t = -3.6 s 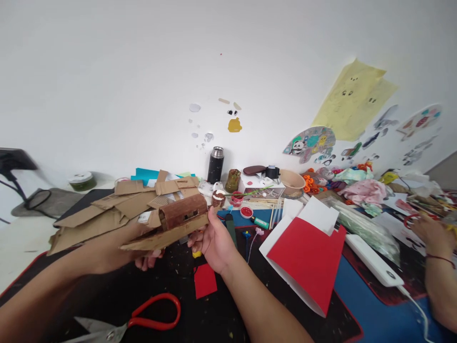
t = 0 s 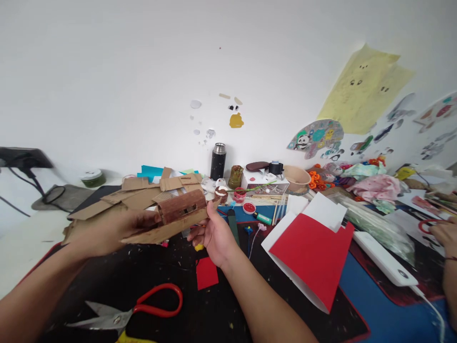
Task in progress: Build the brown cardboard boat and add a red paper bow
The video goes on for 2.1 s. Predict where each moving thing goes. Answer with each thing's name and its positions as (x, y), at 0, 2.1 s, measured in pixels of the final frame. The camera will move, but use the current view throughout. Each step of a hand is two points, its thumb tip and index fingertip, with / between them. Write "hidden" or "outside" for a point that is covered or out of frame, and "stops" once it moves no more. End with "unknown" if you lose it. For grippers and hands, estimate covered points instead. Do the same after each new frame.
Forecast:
brown cardboard boat: (177, 219) (163, 227)
left hand: (163, 235)/(168, 227) (154, 215)/(166, 212)
right hand: (207, 197)/(193, 213) (194, 212)/(190, 219)

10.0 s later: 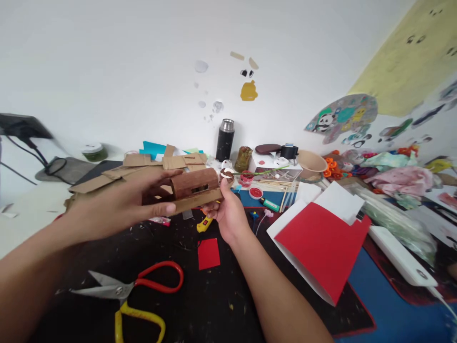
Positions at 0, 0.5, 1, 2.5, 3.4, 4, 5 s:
brown cardboard boat: (191, 193) (182, 194) (170, 209) (171, 195) (170, 201) (172, 201) (166, 196)
right hand: (221, 175)/(209, 189) (209, 183)/(199, 190) (193, 193)/(191, 200) (183, 199)/(187, 200) (179, 209)/(184, 192) (160, 231)/(166, 205) (182, 205)/(192, 213)

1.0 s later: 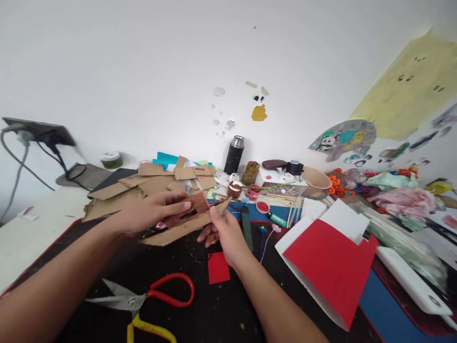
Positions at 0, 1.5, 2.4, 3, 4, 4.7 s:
brown cardboard boat: (187, 219) (188, 206) (187, 212) (188, 212) (182, 206) (181, 204)
left hand: (195, 204)/(196, 202) (193, 189)/(195, 192) (197, 195)/(200, 199) (196, 196)/(201, 194) (187, 187)/(193, 191) (183, 184)/(191, 189)
right hand: (211, 205)/(204, 211) (201, 211)/(201, 211) (195, 220)/(198, 203) (177, 241)/(181, 215) (200, 216)/(206, 225) (194, 220)/(200, 232)

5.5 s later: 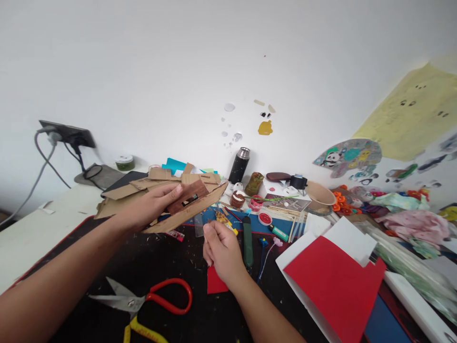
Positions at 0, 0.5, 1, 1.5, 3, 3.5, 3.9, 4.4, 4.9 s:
right hand: (205, 221)/(208, 242) (197, 227)/(204, 235) (196, 229)/(198, 235) (192, 231)/(195, 236) (186, 235)/(194, 239) stops

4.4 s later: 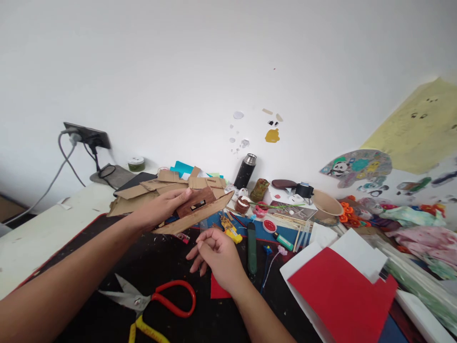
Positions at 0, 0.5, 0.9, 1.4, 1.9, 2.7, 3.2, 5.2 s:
brown cardboard boat: (196, 210) (197, 211) (198, 213) (202, 219) (202, 220) (198, 214) (192, 205) (189, 209)
left hand: (196, 187)/(202, 196) (199, 190)/(202, 199) (200, 192)/(204, 197) (197, 202)/(204, 196) unknown
right hand: (191, 238)/(199, 242) (193, 238)/(199, 241) (215, 221)/(206, 219) (217, 220)/(209, 225) (216, 220)/(210, 224) (213, 221)/(208, 222) (209, 225)/(210, 234) (218, 220)/(215, 234)

